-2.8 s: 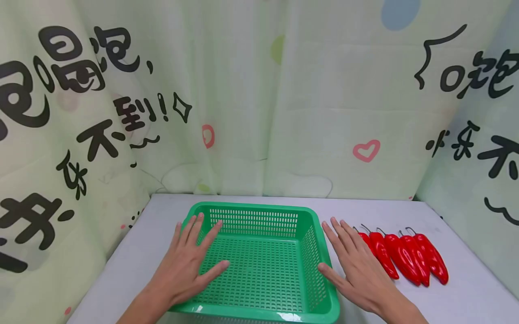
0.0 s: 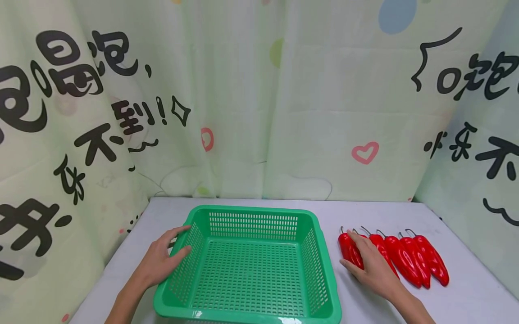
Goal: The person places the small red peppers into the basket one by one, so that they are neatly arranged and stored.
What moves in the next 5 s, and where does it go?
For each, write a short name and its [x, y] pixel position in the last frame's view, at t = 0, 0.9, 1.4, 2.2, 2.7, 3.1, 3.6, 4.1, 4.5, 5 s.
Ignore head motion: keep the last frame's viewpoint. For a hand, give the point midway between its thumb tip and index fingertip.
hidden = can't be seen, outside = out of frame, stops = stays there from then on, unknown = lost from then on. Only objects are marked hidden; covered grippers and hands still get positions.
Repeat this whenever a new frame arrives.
small red pepper: [351, 253] [347, 254] [346, 255] [349, 247] [344, 238] [339, 230] [324, 229] [309, 227] [299, 225] [288, 225]
right hand: [348, 247] [344, 252] [344, 253] [348, 245] [346, 236] [343, 228] [327, 227] [312, 225] [303, 222] [292, 221]

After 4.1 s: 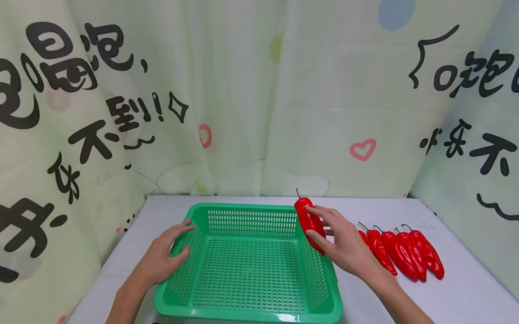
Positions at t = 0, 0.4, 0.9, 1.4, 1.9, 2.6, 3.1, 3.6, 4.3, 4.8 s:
small red pepper: [311, 224] [301, 222] [290, 222] [280, 222] [269, 227] [257, 227] [245, 235] [234, 246] [226, 255] [220, 263]
right hand: [312, 222] [303, 219] [292, 218] [282, 218] [271, 222] [259, 223] [248, 230] [236, 241] [227, 251] [222, 256]

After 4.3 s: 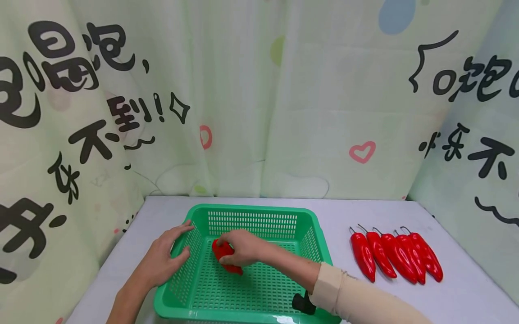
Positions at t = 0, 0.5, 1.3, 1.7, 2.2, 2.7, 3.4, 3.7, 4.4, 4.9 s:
small red pepper: [226, 257] [220, 264] [209, 273] stops
right hand: [227, 252] [222, 257] [221, 250] [225, 237] [232, 226] [244, 221] [271, 218] [283, 218] [301, 220] [311, 219]

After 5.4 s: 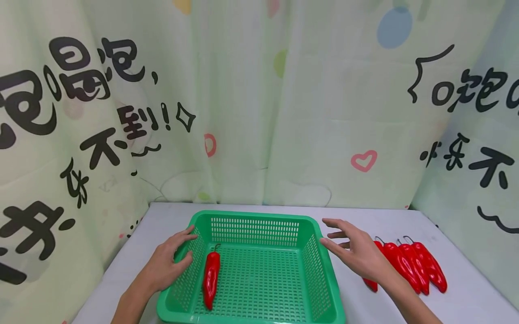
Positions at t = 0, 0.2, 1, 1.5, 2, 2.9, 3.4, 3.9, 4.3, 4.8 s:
small red pepper: [368, 274] [368, 274] [368, 274] [368, 274] [368, 274] [358, 259] [357, 259] [358, 256] [357, 251] [354, 246]
right hand: [327, 230] [333, 233] [351, 240] [361, 246] [365, 250] [362, 254] [362, 255] [364, 252] [363, 248] [362, 243]

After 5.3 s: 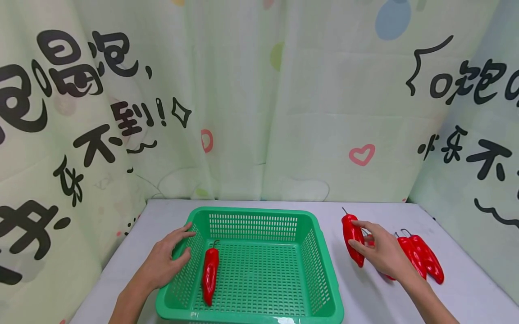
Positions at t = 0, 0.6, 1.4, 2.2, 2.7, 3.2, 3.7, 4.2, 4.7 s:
small red pepper: [354, 239] [348, 234] [331, 224] [309, 223] [295, 229] [280, 238] [268, 248] [260, 254] [258, 251]
right hand: [357, 233] [352, 227] [336, 218] [314, 218] [298, 223] [282, 231] [270, 242] [262, 248] [260, 245]

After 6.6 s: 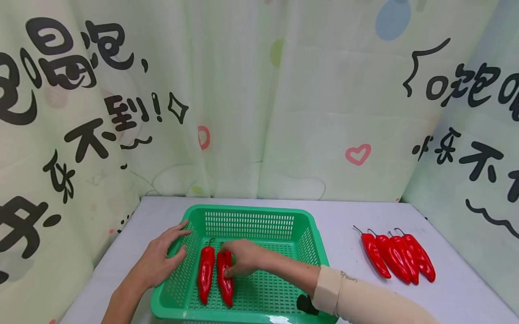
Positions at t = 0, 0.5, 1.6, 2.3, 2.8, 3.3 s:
right hand: [231, 262] [237, 244] [268, 224] [290, 224] [303, 227] [317, 225]

